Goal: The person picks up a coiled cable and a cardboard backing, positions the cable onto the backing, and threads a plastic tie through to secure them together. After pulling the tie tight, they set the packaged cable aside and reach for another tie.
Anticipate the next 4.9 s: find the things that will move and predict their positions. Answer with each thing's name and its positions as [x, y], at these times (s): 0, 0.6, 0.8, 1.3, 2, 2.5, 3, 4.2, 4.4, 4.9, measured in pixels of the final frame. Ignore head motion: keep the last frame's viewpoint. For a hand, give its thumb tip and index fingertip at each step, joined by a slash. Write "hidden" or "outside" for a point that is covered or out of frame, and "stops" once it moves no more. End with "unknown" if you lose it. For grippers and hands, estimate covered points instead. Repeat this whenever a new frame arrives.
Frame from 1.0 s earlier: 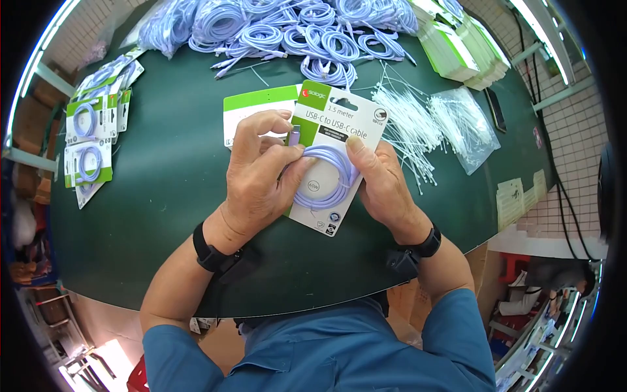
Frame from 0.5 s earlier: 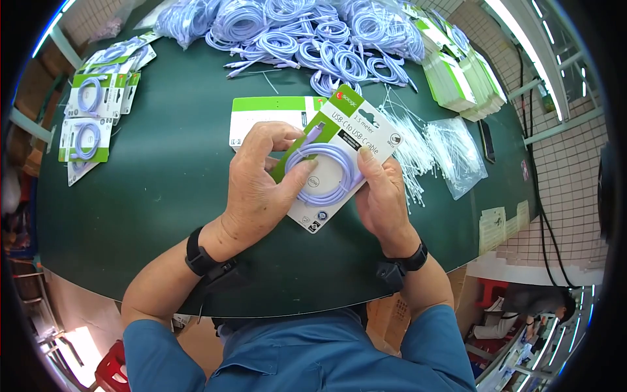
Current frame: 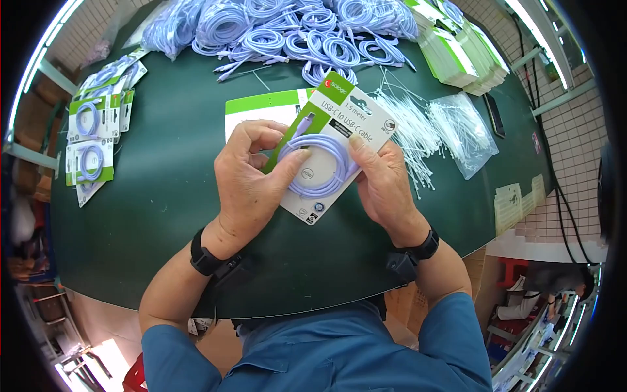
green and white cardboard backing card: [327, 147] [337, 139] [335, 143] [327, 148] [347, 135] [341, 136] [340, 135] [333, 142] [338, 137] [338, 145]
coiled lavender USB-C cable: [315, 166] [322, 160] [322, 164] [320, 166] [340, 149] [321, 159] [320, 157] [325, 161] [330, 153] [331, 160]
left hand: [303, 155]/[283, 142] [294, 148]/[288, 143] [292, 149]/[288, 148] [295, 157]/[291, 157] [289, 142]/[290, 141] [294, 152]/[283, 139] [295, 148]/[289, 140] [298, 159]/[292, 151] [306, 161]/[302, 143] [307, 159]/[294, 157]
right hand: [356, 138]/[335, 125] [359, 141]/[342, 127] [359, 140]/[341, 128] [350, 141]/[337, 128] [378, 121]/[363, 107] [354, 147]/[340, 134] [354, 149]/[340, 135] [356, 135]/[342, 126] [364, 130]/[350, 122] [364, 131]/[349, 122]

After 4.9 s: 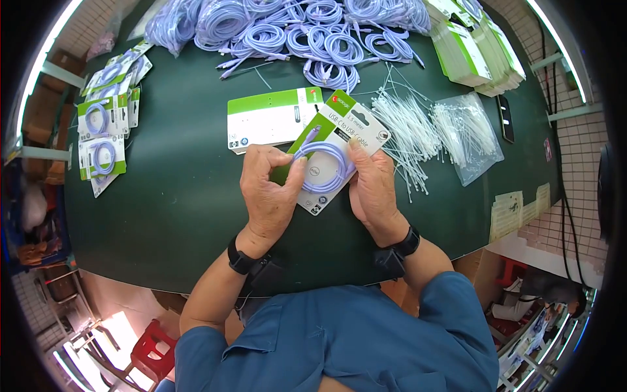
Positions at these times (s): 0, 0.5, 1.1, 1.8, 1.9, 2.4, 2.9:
green and white cardboard backing card: [329, 153] [328, 130] [297, 151] [324, 159] [325, 160] [308, 148] [306, 149]
coiled lavender USB-C cable: [321, 167] [311, 140] [303, 161] [326, 165] [327, 166] [303, 154] [309, 160]
left hand: [300, 164]/[287, 163] [301, 151]/[284, 133] [293, 158]/[286, 103] [321, 154]/[322, 137] [319, 153]/[321, 136] [287, 137]/[283, 119] [292, 152]/[281, 134]
right hand: [355, 140]/[343, 129] [355, 142]/[355, 113] [361, 145]/[366, 104] [338, 157]/[336, 146] [342, 155]/[341, 143] [367, 144]/[374, 131] [382, 142]/[388, 139]

